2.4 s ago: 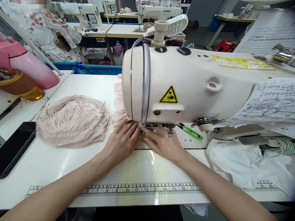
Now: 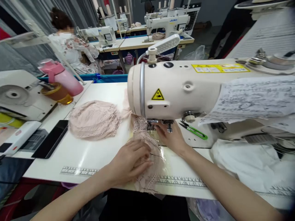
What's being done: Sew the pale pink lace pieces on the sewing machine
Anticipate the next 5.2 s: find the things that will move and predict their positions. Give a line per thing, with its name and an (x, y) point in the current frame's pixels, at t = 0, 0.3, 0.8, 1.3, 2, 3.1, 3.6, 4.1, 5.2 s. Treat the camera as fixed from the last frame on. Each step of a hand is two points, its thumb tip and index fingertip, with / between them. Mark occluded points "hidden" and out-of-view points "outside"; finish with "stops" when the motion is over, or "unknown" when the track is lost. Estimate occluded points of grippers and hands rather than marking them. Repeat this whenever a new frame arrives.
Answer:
pale pink lace piece: (147, 157) (145, 156) (145, 155) (142, 148) (140, 147) (139, 133) (141, 130) (142, 134) (141, 137)
left hand: (149, 158)/(152, 157) (148, 149)/(146, 149) (146, 139)/(152, 132) (145, 135)/(151, 127) (144, 133)/(150, 126) (127, 146)/(132, 146) (140, 135)/(143, 140) (143, 138)/(152, 130) (138, 138)/(148, 128)
right hand: (158, 126)/(153, 124) (155, 138)/(148, 139) (160, 132)/(153, 134) (157, 129)/(154, 133) unknown

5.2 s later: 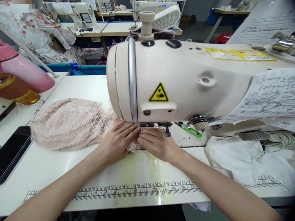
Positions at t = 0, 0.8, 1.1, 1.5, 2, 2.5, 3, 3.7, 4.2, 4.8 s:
pale pink lace piece: (132, 141) (137, 140) (139, 138) (136, 139) (134, 137) (137, 136) (137, 134) (133, 127) (133, 132) (129, 128)
left hand: (129, 143)/(140, 129) (134, 141)/(141, 128) (137, 140)/(143, 128) (133, 141)/(141, 131) (132, 139)/(139, 129) (134, 140)/(140, 128) (135, 140)/(142, 128) (133, 138)/(139, 136) (129, 141)/(137, 135) (134, 145)/(132, 146)
right hand: (143, 139)/(138, 141) (149, 134)/(145, 135) unknown

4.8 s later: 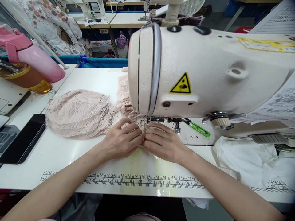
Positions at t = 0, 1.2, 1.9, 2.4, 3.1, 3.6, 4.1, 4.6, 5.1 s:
pale pink lace piece: (137, 122) (138, 122) (138, 132) (140, 132) (142, 130) (139, 122) (137, 120) (134, 117) (128, 112)
left hand: (141, 138)/(139, 139) (141, 140)/(140, 141) (136, 140)/(149, 125) (140, 140)/(150, 125) (141, 139)/(151, 125) (143, 135)/(150, 131) (139, 131)/(144, 129) (141, 130)/(144, 126) (142, 132)/(148, 124)
right hand: (147, 140)/(146, 144) (147, 142)/(146, 145) (142, 143)/(141, 144) (148, 138)/(145, 141) (157, 131)/(154, 136) unknown

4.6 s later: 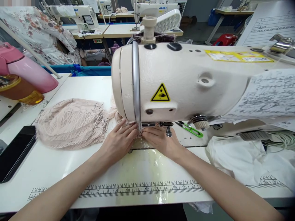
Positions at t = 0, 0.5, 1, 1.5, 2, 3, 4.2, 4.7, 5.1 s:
pale pink lace piece: (128, 123) (122, 119) (119, 117) (120, 118) (117, 118) (125, 122) stops
pale pink lace piece: (71, 123) (71, 123) (71, 123) (71, 123) (71, 123) (71, 123) (77, 121) (99, 134) (118, 144)
left hand: (135, 136)/(138, 132) (137, 137)/(143, 129) (138, 136)/(143, 127) (136, 139)/(144, 131) (137, 136)/(142, 127) (106, 117)/(105, 112) (52, 106)/(53, 108) unknown

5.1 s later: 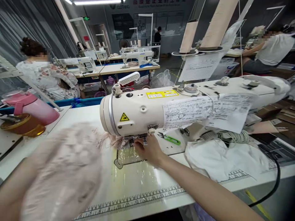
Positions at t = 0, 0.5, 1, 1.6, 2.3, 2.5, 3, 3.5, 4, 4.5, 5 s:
pale pink lace piece: (110, 163) (133, 173) (130, 173) (129, 173) (127, 169) (126, 168) (120, 158) (120, 157) (121, 154) (123, 153) (123, 151)
right hand: (134, 143)/(136, 146) (139, 144)/(134, 146) (138, 145)/(133, 146) (139, 148)/(132, 144) (138, 144)/(133, 144) (139, 148)/(134, 153) (138, 156)/(135, 159) (136, 158)/(135, 159) (135, 156)/(132, 160) (137, 157)/(132, 161) (136, 160)/(128, 156)

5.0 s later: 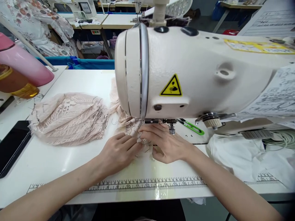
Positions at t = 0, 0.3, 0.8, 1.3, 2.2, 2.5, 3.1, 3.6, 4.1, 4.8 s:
pale pink lace piece: (133, 131) (134, 131) (137, 134) (137, 134) (133, 128) (133, 127) (134, 129) (131, 125) stops
left hand: (136, 145)/(141, 146) (135, 142)/(139, 144) (138, 145)/(141, 137) (141, 143)/(144, 134) (132, 139)/(138, 135) (131, 138)/(138, 134) (137, 138)/(145, 127) (139, 139)/(147, 127) (137, 138)/(144, 133) (134, 137)/(141, 129)
right hand: (152, 146)/(142, 141) (148, 144)/(145, 145) (148, 143)/(144, 142) (150, 136)/(147, 135) (145, 137)/(140, 140) (145, 136)/(140, 138) (149, 133)/(144, 133) (150, 131)/(145, 125) (153, 130)/(146, 130) (147, 133)/(142, 138)

